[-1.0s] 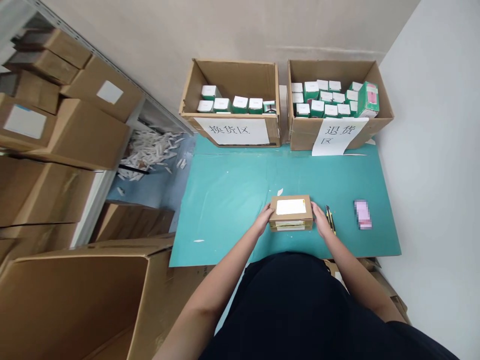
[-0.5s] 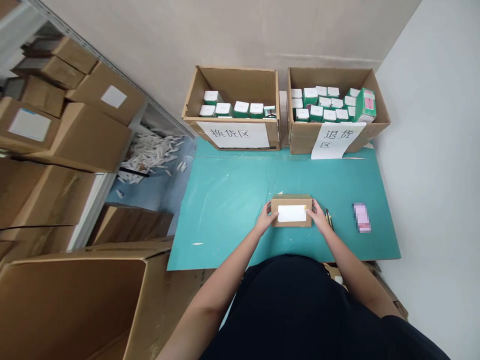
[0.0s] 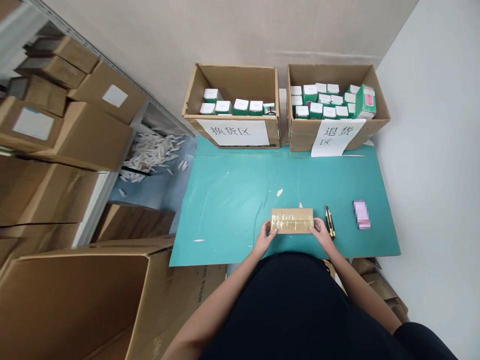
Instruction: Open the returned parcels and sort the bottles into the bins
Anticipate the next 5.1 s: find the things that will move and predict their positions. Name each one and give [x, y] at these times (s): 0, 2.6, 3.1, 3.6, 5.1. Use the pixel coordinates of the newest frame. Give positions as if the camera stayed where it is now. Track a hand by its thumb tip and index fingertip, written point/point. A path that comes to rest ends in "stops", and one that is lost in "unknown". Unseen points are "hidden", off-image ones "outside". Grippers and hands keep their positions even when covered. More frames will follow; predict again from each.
yellow and black utility knife: [330, 221] [295, 221] [311, 221] [326, 224] [325, 231]
left hand: [276, 229]/[272, 220] [279, 227]/[275, 219] [279, 227]/[276, 220] [277, 227]/[277, 222] [287, 236]/[291, 212]
right hand: [311, 225]/[311, 219] [306, 224]/[292, 222] [327, 222]/[312, 221] [345, 227]/[326, 224] [326, 241]/[324, 226]

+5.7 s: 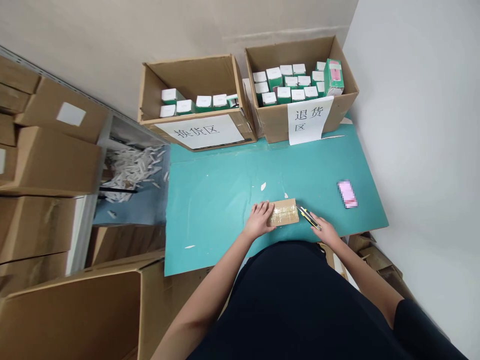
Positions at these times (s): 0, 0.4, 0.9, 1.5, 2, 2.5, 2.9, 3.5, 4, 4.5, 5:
small brown cardboard parcel: [281, 213] [281, 213] [281, 212] [277, 212] [277, 206] stops
yellow and black utility knife: [310, 218] [310, 224] [311, 233] [274, 195] [264, 215] [235, 178] [275, 201] [299, 197] [304, 196] [307, 198] [310, 201]
left hand: [274, 227]/[275, 204] [274, 227]/[275, 204] [275, 227]/[275, 204] [266, 225]/[259, 211] [263, 199]/[263, 190] [276, 228]/[270, 211] [252, 208]/[252, 197] [269, 222]/[271, 197] stops
right hand: [313, 227]/[309, 212] [313, 233]/[309, 217] [314, 239]/[309, 224] [297, 196]/[297, 188] [296, 214]/[299, 206] [281, 183]/[282, 176] [300, 207]/[303, 200] [306, 215]/[306, 201] [309, 217]/[307, 203] [310, 221]/[306, 206] [311, 225]/[305, 210]

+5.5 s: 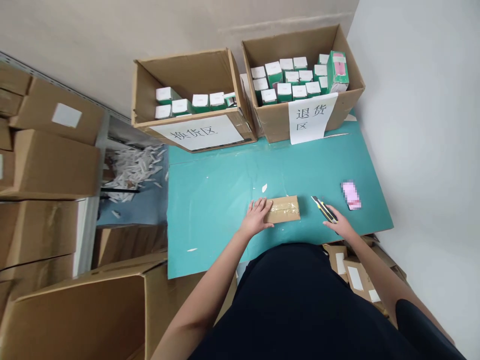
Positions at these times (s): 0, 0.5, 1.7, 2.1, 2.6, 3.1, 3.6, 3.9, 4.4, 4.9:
yellow and black utility knife: [325, 210] [323, 199] [315, 205] stops
left hand: [272, 224]/[272, 202] [269, 225]/[273, 216] [277, 220]/[279, 213] [276, 228]/[281, 224] [278, 217]/[276, 218] [262, 219]/[261, 217] [264, 224]/[267, 223] [264, 225]/[267, 224] stops
right hand: [324, 221]/[324, 206] [323, 205]/[326, 199] [284, 202]/[277, 199] [283, 190]/[280, 184] [285, 218]/[289, 216] [294, 215]/[295, 214] [278, 221]/[274, 222] [270, 221]/[265, 217] [273, 211]/[274, 208] [265, 212]/[263, 210]

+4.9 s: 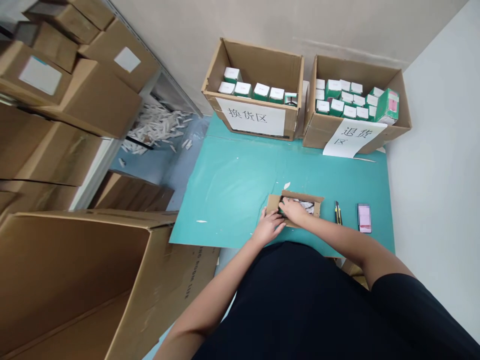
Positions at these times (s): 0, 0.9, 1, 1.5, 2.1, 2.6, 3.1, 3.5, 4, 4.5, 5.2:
small brown cardboard parcel: [298, 209] [304, 211] [304, 212] [307, 212] [296, 199] [294, 203] stops
green and white product box: [291, 208] [294, 209] [294, 209] [296, 210] [303, 199] [319, 198] [296, 222] [282, 218] [271, 223] stops
left hand: [284, 224]/[286, 222] [291, 223]/[289, 212] [286, 213]/[282, 200] [282, 207]/[278, 196] [278, 194]/[276, 186] [278, 188]/[269, 175] [290, 234]/[286, 213] [282, 225]/[276, 212] [274, 227]/[270, 212] stops
right hand: [285, 208]/[283, 206] [295, 216]/[293, 204] [294, 217]/[293, 205] [298, 217]/[296, 204] [305, 208]/[308, 190] [322, 214]/[326, 186] [300, 234]/[296, 206] [284, 224]/[281, 208] [275, 224]/[273, 211] [276, 227]/[270, 212] [275, 230]/[269, 217]

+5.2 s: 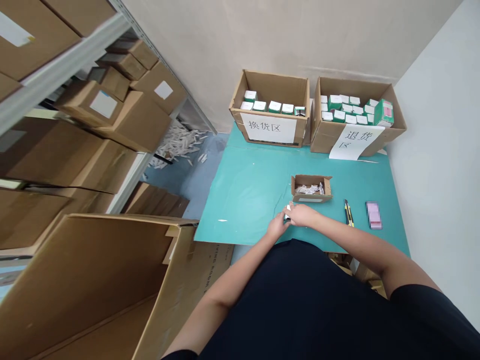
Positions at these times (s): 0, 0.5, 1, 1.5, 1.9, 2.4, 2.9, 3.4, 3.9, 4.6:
pale green bottle with steel lid: hidden hidden hidden [292, 215] [292, 216] [292, 214] [305, 198] [312, 201] [310, 203] [314, 212]
left hand: [289, 222]/[286, 209] [293, 225]/[287, 207] [294, 219]/[290, 205] [286, 210]/[286, 211] [288, 211]/[283, 216] [284, 210]/[278, 215] [287, 209]/[282, 210] [311, 222]/[302, 196] [314, 227]/[304, 203] [313, 232]/[311, 209]
right hand: [291, 221]/[285, 210] [297, 201]/[292, 194] [298, 213]/[294, 209] [294, 215]/[293, 212] [298, 218]/[291, 209] [296, 215]/[291, 210] [313, 199]/[310, 181] [323, 192]/[320, 176] [315, 199]/[313, 179] [322, 199]/[314, 184]

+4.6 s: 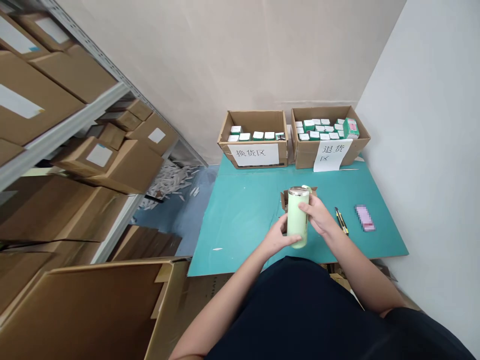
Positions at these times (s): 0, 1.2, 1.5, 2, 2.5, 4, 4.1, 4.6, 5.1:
pale green bottle with steel lid: [298, 217] [293, 226] [303, 229] [289, 224] [291, 220] hidden hidden hidden hidden
left hand: [298, 236]/[298, 217] [297, 244]/[296, 223] [282, 226]/[277, 220] [282, 224]/[284, 220] [282, 221]/[284, 220] [278, 220]/[280, 213] [280, 222]/[282, 215] [285, 234]/[286, 228] [286, 238]/[282, 219]
right hand: [299, 203]/[294, 193] [294, 230]/[288, 206] [307, 232]/[304, 216] [298, 229]/[299, 213] [296, 225]/[295, 212] [294, 219]/[293, 215] [292, 220]/[292, 218] [291, 231]/[291, 229] [291, 235]/[289, 220]

